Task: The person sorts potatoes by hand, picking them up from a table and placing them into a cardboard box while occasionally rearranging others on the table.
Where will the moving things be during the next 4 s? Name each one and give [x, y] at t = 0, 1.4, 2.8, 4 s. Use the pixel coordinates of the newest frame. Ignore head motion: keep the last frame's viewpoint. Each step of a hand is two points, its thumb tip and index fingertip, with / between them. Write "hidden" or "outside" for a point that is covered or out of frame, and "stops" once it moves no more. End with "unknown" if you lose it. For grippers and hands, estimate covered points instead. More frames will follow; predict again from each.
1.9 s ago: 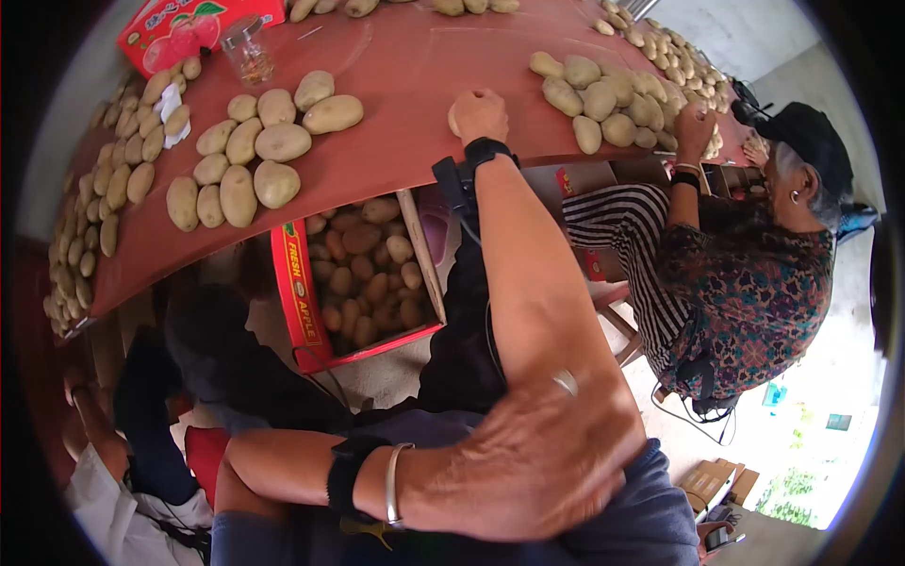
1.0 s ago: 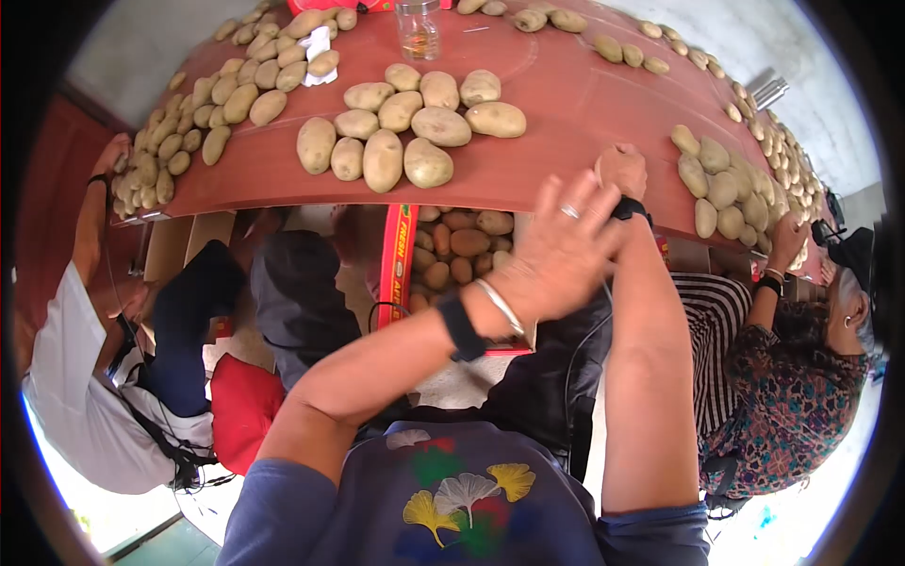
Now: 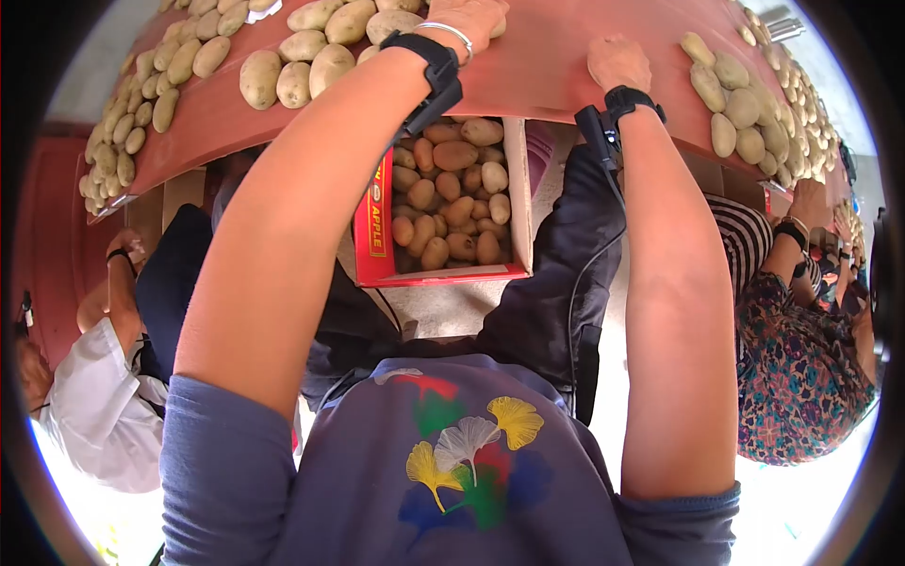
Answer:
large blemished potato: [493, 23] hidden [348, 176] outside
left hand: [486, 20]/[492, 11] outside [328, 147]/[345, 142] outside

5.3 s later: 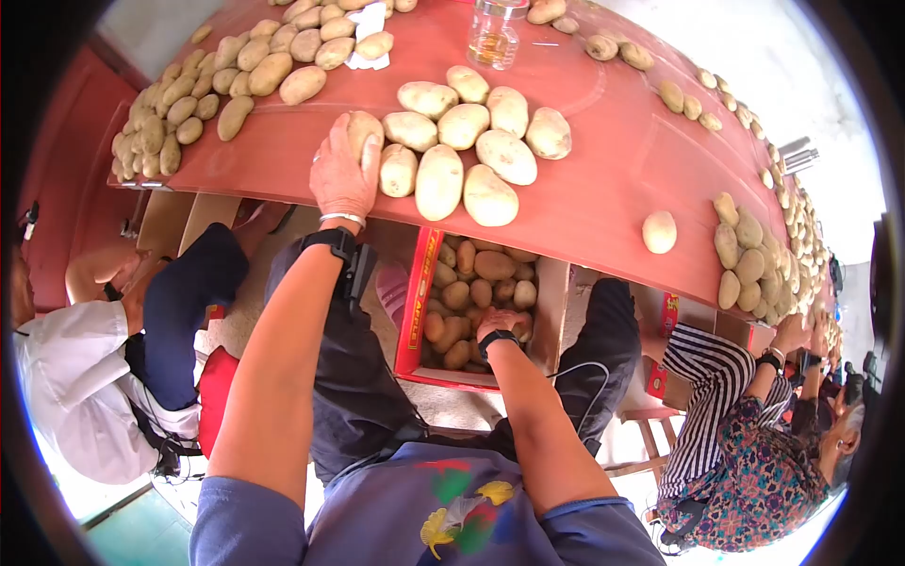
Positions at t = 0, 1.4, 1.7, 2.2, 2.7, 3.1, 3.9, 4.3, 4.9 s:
large oval potato: hidden [548, 180] [546, 177] [556, 180] [556, 180] [556, 180] [556, 180] [556, 204] [549, 200]
oblong pale potato: hidden hidden hidden hidden hidden [474, 341] [600, 170] [590, 203] [615, 191]
right hand: [489, 322]/[494, 316] [555, 178]/[572, 171] [553, 177]/[570, 167] [466, 325]/[468, 323] [449, 360]/[455, 344] [495, 351]/[480, 320] [586, 152]/[578, 150] [579, 183]/[570, 180] [607, 169]/[607, 180]

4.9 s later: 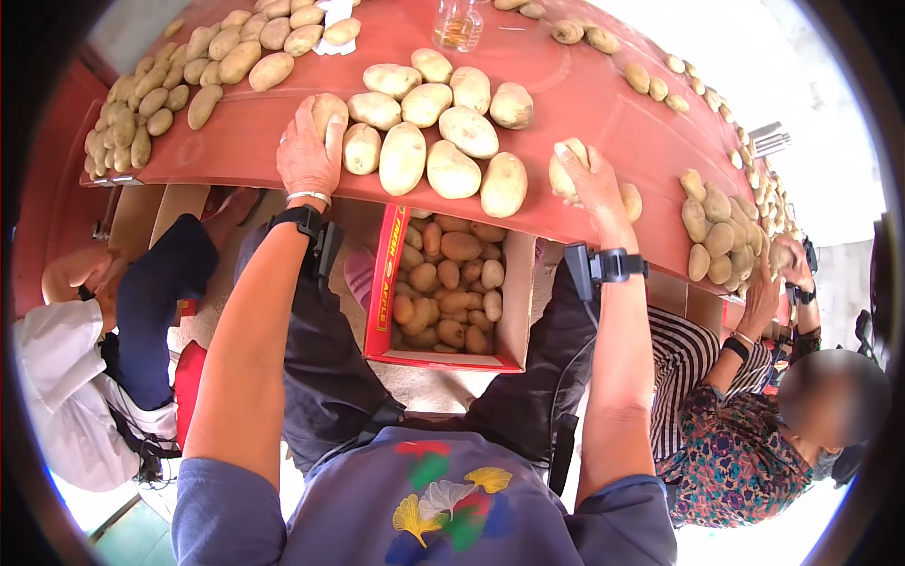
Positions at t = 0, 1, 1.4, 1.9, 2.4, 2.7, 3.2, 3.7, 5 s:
oblong pale potato: [568, 167] [524, 140] stops
smooth oval potato: hidden hidden hidden hidden [548, 155] [558, 109] [544, 118] stops
left hand: [339, 117]/[312, 97] [343, 116]/[316, 97] [348, 112]/[320, 99] [347, 113]/[319, 100] [343, 113]/[318, 97] [344, 114]/[318, 98] [342, 113]/[318, 100] [342, 114]/[314, 100] [402, 312]/[404, 299]
right hand: [559, 145]/[562, 157] [556, 161]/[564, 151] [476, 269]/[474, 269] [442, 305]/[445, 302] [543, 164]/[545, 123] [564, 98]/[567, 92] [550, 112]/[566, 104] [625, 215]/[629, 214] [634, 214]/[638, 220]

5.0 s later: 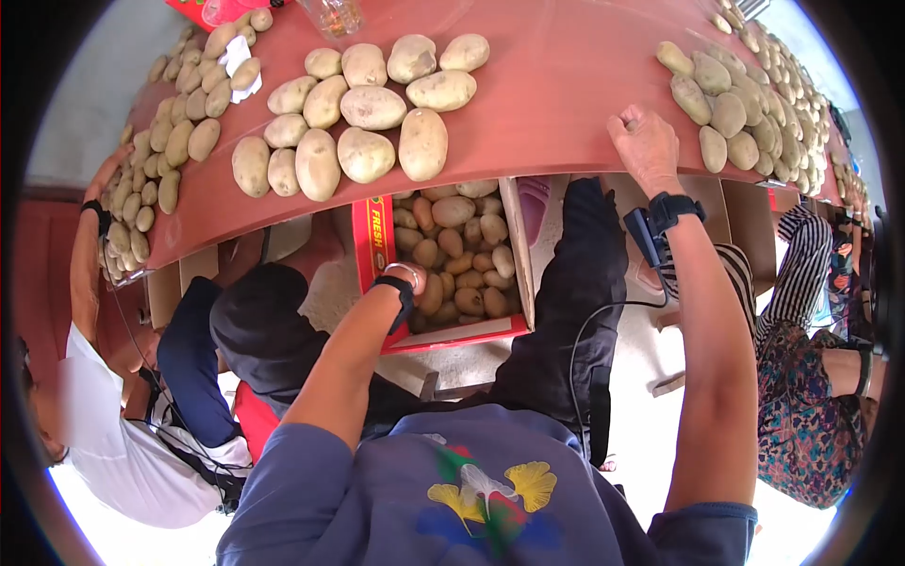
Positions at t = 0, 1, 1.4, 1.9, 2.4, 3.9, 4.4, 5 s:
left hand: [412, 300]/[414, 284] [469, 145]/[471, 104] [482, 243]/[478, 231] [434, 308]/[440, 274] [466, 303]/[470, 277] [530, 157]/[558, 99] [298, 132]/[285, 116] [257, 165]/[231, 152]
right hand: [614, 121]/[625, 127] [616, 121]/[621, 122] [615, 119]/[623, 120] [618, 116]/[628, 122] [618, 116]/[630, 124] [612, 118]/[619, 116] [596, 112]/[608, 102] [484, 231]/[492, 228]

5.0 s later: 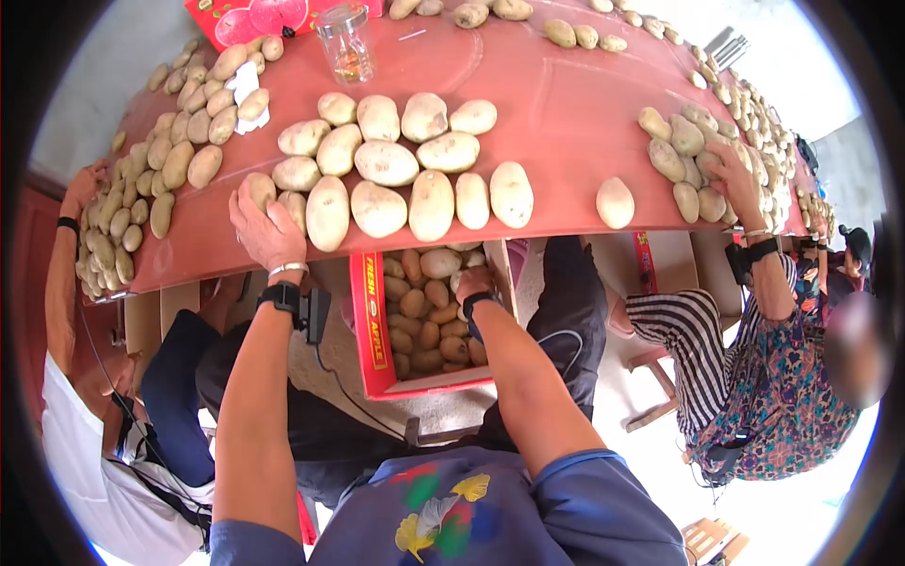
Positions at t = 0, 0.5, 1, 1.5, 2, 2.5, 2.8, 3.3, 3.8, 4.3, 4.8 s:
pale egg-shaped potato: hidden [456, 285] [517, 163] [505, 146] [501, 149] stops
small pale potato: hidden hidden hidden hidden hidden hidden hidden hidden [548, 230] [552, 198] [552, 200]
right hand: [466, 283]/[473, 280] [458, 296]/[469, 270] [512, 206]/[507, 134] [527, 152]/[515, 123] [502, 154]/[496, 127] [434, 314]/[441, 306] [470, 310]/[475, 310] [467, 334]/[470, 325] [533, 255]/[550, 197] [538, 223]/[552, 193] [463, 287]/[467, 279]

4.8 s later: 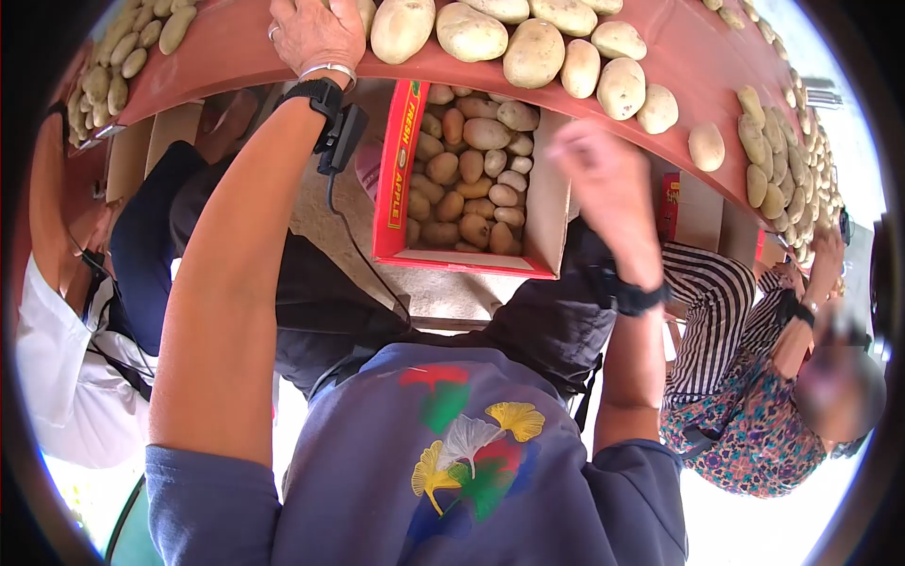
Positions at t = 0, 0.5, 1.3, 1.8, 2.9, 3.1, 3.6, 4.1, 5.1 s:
small round speckled potato: hidden hidden [449, 226] [723, 65] [659, 69] stops
right hand: [556, 151]/[562, 145] [465, 219]/[467, 216] [443, 222]/[443, 199] [722, 72]/[739, 57] [527, 148]/[524, 149] [512, 167]/[513, 169] [482, 173]/[481, 169] [437, 173]/[434, 168] outside/[656, 13]

